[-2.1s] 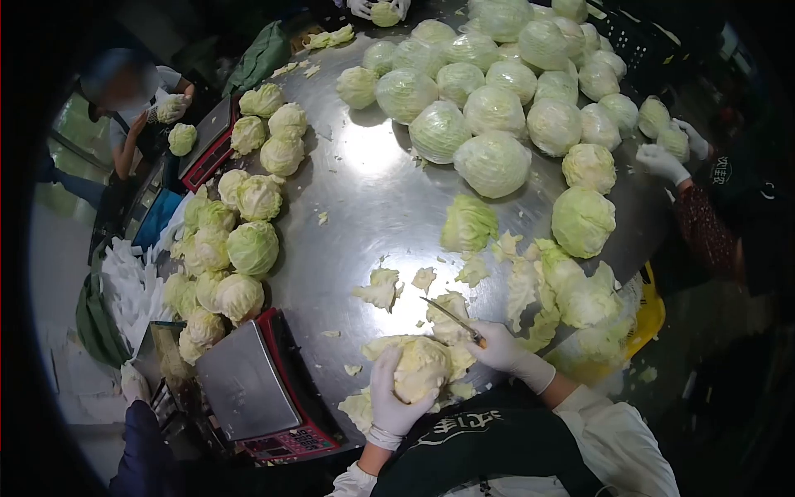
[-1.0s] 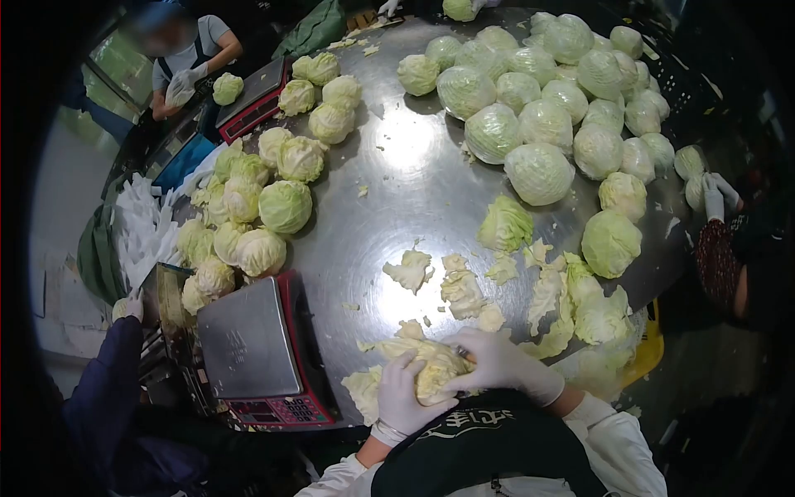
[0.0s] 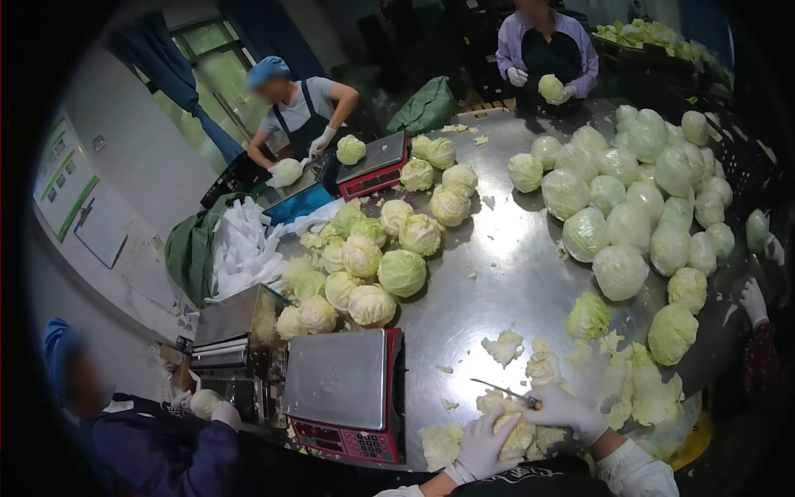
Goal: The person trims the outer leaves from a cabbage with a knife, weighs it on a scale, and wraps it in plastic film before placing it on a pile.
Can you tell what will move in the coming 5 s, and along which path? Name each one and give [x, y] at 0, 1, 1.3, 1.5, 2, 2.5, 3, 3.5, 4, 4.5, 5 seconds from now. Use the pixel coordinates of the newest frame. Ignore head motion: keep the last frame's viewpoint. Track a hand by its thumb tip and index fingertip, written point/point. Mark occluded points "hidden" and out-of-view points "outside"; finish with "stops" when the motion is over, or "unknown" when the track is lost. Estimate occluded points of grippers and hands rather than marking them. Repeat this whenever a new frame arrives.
curved knife: [512, 395] [531, 407] [530, 416] [557, 415] [543, 392] [531, 391] [555, 375] [564, 386] [565, 381] [515, 405] [530, 398]
pale yellow cabbage: [509, 432] [512, 423] [519, 424] [522, 424] [507, 416] [513, 418] [507, 415] [517, 424] [499, 412] [483, 423] [479, 423]
left hand: [519, 457]/[518, 416] [513, 449]/[500, 404] [525, 446]/[522, 400] [521, 444]/[517, 400] [490, 410]/[501, 395] [521, 440]/[499, 392] [517, 436]/[499, 399] [525, 439]/[509, 405] [504, 428]/[481, 399] [486, 431]/[467, 399] [460, 411]/[488, 401]
right hand: [522, 415]/[527, 408] [530, 432]/[535, 397] [536, 436]/[531, 410] [548, 425]/[547, 407] [534, 428]/[544, 391] [526, 424]/[529, 391] [549, 400]/[546, 389] [540, 408]/[539, 404] [557, 406]/[568, 379] [513, 438]/[509, 416] [525, 426]/[523, 409]

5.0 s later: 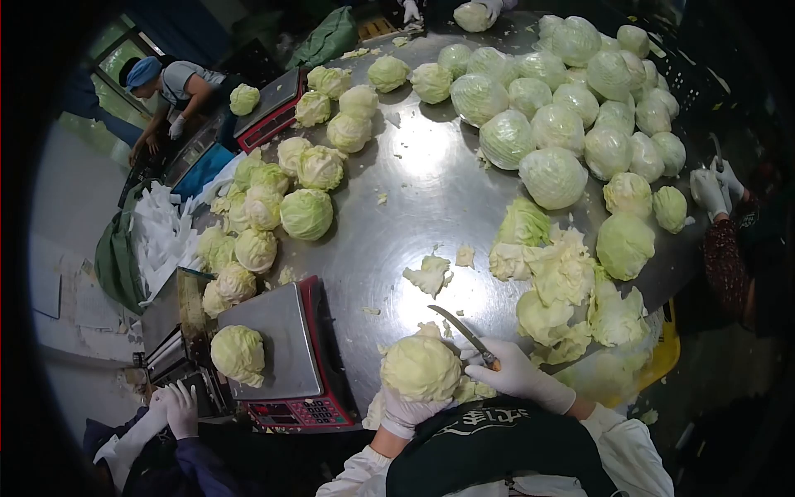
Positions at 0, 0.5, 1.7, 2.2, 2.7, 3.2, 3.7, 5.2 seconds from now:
curved knife: [468, 335] [489, 330] [579, 367] [624, 363] [622, 357] [616, 357] [655, 385] [602, 362]
pale yellow cabbage: [420, 369] [341, 255] [280, 71] stops
cupped green cabbage leaf: [524, 222] [524, 222] [524, 222] [524, 222] [524, 222] [551, 252] hidden hidden
bunch of pale cabbage leaves: [559, 283] [559, 283] [566, 297] [598, 311] [593, 296] [592, 301] hidden hidden
left hand: [394, 360]/[424, 342] [298, 270]/[335, 245] [518, 299]/[502, 258] [431, 220]/[413, 199] [434, 152]/[420, 133] [545, 236]/[541, 208] [552, 271]/[552, 255] [430, 408]/[396, 375]
right hand: [469, 369]/[463, 348] [490, 362]/[482, 338] [565, 382]/[570, 366] [608, 376]/[622, 358] [606, 366]/[612, 362] [600, 371]/[612, 355] [627, 401]/[641, 389] [588, 378]/[594, 358]

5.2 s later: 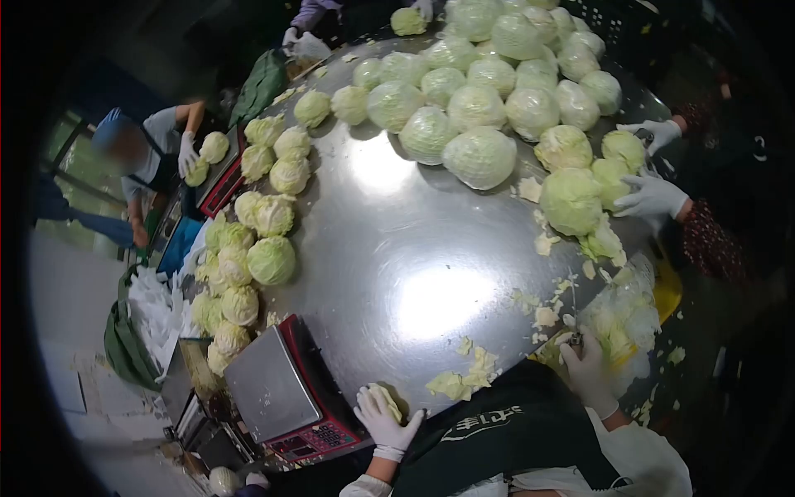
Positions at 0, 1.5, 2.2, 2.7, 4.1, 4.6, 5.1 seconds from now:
curved knife: [576, 326] [554, 335] [437, 333] [446, 337] [445, 304] [390, 371] [415, 352]
round light green cabbage: [573, 201] [467, 231] [425, 358] [433, 352] [410, 376] [400, 391] [420, 372]
left hand: [421, 410]/[380, 386] [485, 251]/[438, 214] [439, 377]/[396, 349] [450, 362]/[414, 343] [420, 400]/[363, 372] [411, 404]/[365, 386] [425, 398]/[385, 362]
right hand: [565, 345]/[567, 323] [563, 366]/[562, 343] [467, 355]/[457, 325] [476, 360]/[462, 329] [452, 337]/[452, 318] [413, 411]/[398, 364] [443, 374]/[424, 340]

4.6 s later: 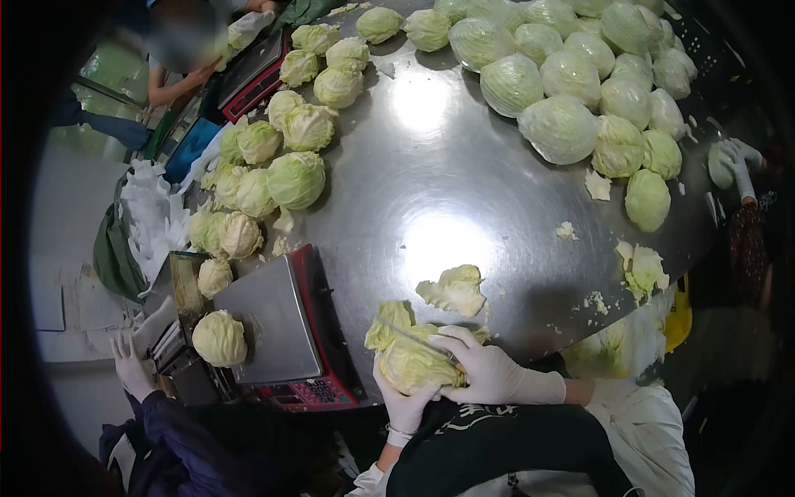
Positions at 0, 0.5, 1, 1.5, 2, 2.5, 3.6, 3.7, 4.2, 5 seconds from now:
curved knife: [425, 344] [467, 331] [487, 313] [455, 311] [545, 264] [554, 233] [529, 271] [559, 254] [467, 337] [553, 239]
round light green cabbage: [417, 360] [445, 343] [448, 338] [434, 346] [413, 356] [439, 352] [429, 343] [433, 343] [448, 349] [435, 337]
bunch of green cabbage leaves: [452, 292] [452, 292] [452, 292] [452, 292] [512, 300] [517, 302] [521, 296] [517, 299] [529, 298] [529, 298]
left hand: [437, 384]/[383, 350] [456, 380]/[414, 328] [450, 381]/[419, 318] [404, 379]/[394, 335] [383, 372]/[395, 337] [452, 397]/[425, 335] [447, 392]/[403, 320] [453, 388]/[407, 330] [466, 380]/[460, 352] [452, 376]/[414, 328]
right hand: [443, 396]/[436, 338] [492, 362]/[482, 320] [507, 340]/[506, 324] [453, 366]/[455, 327] [524, 307]/[536, 280] [523, 276]/[538, 247] [508, 337]/[513, 312] [537, 307]/[542, 277] [488, 362]/[480, 318] [548, 277]/[538, 256]

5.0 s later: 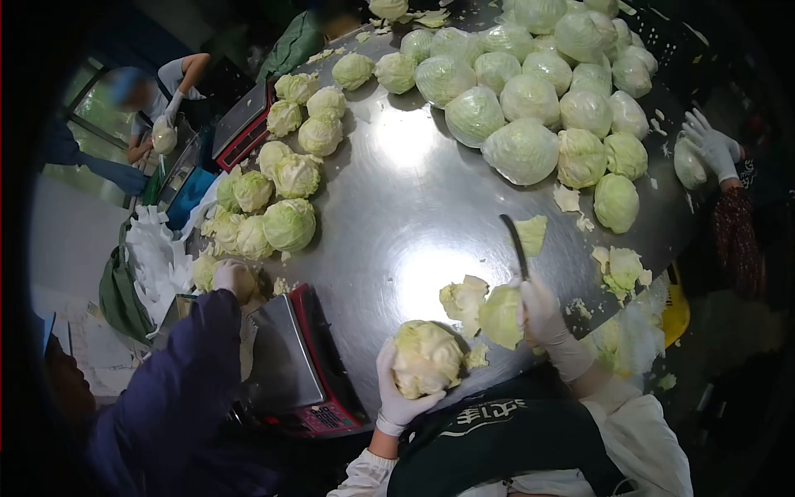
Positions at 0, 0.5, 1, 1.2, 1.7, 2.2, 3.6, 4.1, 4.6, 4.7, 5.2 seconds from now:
curved knife: [519, 255] [519, 308] [450, 328] [466, 332] [651, 325] [625, 301] [464, 327] [456, 328] [494, 240] [506, 252] [450, 332]
round light green cabbage: [426, 358] [368, 285] [319, 250] stops
small light green cabbage: [616, 203] [616, 203] [616, 203] [616, 203] [616, 203] [547, 256] [445, 356] [446, 337] [436, 352] [424, 360] [442, 352]
bunch of green cabbage leaves: [487, 311] [487, 311] [532, 309] [541, 306] hidden hidden hidden hidden hidden hidden hidden
left hand: [442, 390]/[400, 348] [342, 302]/[347, 277] [314, 250]/[285, 268] [328, 240]/[300, 238] [619, 221]/[638, 178] [577, 262]/[557, 236] [437, 349]/[435, 327] [464, 339]/[428, 322] [445, 363]/[414, 337] [426, 367]/[400, 343] [451, 352]/[420, 340]
right hand: [518, 290]/[508, 272] [513, 345]/[507, 327] [485, 346]/[478, 328] [498, 339]/[490, 320] [642, 328]/[652, 316] [619, 331]/[626, 313] [491, 347]/[486, 325] [484, 346]/[477, 312] [499, 260]/[493, 248] [501, 269]/[503, 250] [475, 347]/[472, 327]

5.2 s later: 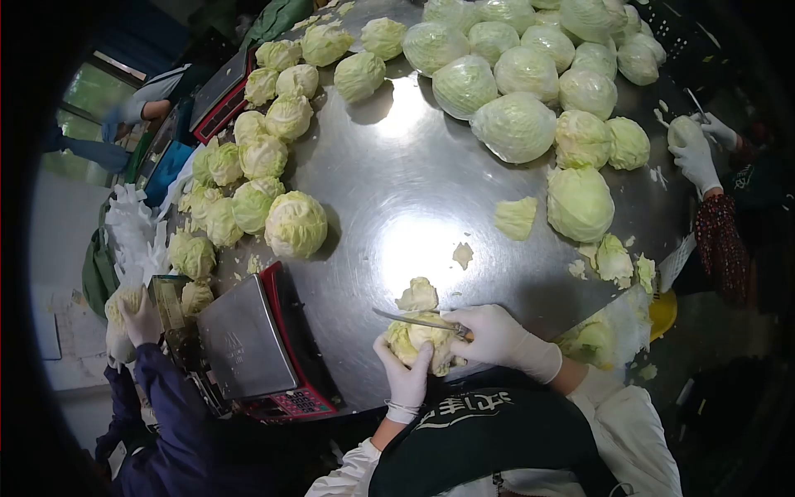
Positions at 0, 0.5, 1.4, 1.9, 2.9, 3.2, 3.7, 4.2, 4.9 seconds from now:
curved knife: [425, 323] [412, 333] [475, 278] [483, 291] [517, 286] [638, 319] [618, 322] [471, 336] [439, 335]
small light green cabbage: [417, 340] [404, 353] [419, 367] [334, 321] hidden hidden hidden hidden hidden
large leafy green cabbage: [579, 204] [579, 204] [579, 204] [579, 204] [579, 204] [579, 204] [565, 211] [427, 346] [420, 346]
left hand: [426, 344]/[394, 329] [417, 367]/[383, 336] [426, 398]/[400, 342] [294, 337]/[329, 296] [432, 279]/[417, 228] [569, 339]/[576, 290] [582, 208]/[557, 177] [435, 381]/[411, 314] [422, 350]/[388, 330]
right hand: [452, 341]/[449, 319] [425, 360]/[428, 331] [481, 315]/[479, 298] [478, 331]/[479, 313] [502, 328]/[507, 298] [615, 330]/[622, 312] [598, 338]/[603, 322] [501, 366]/[492, 343] [472, 366]/[479, 358]

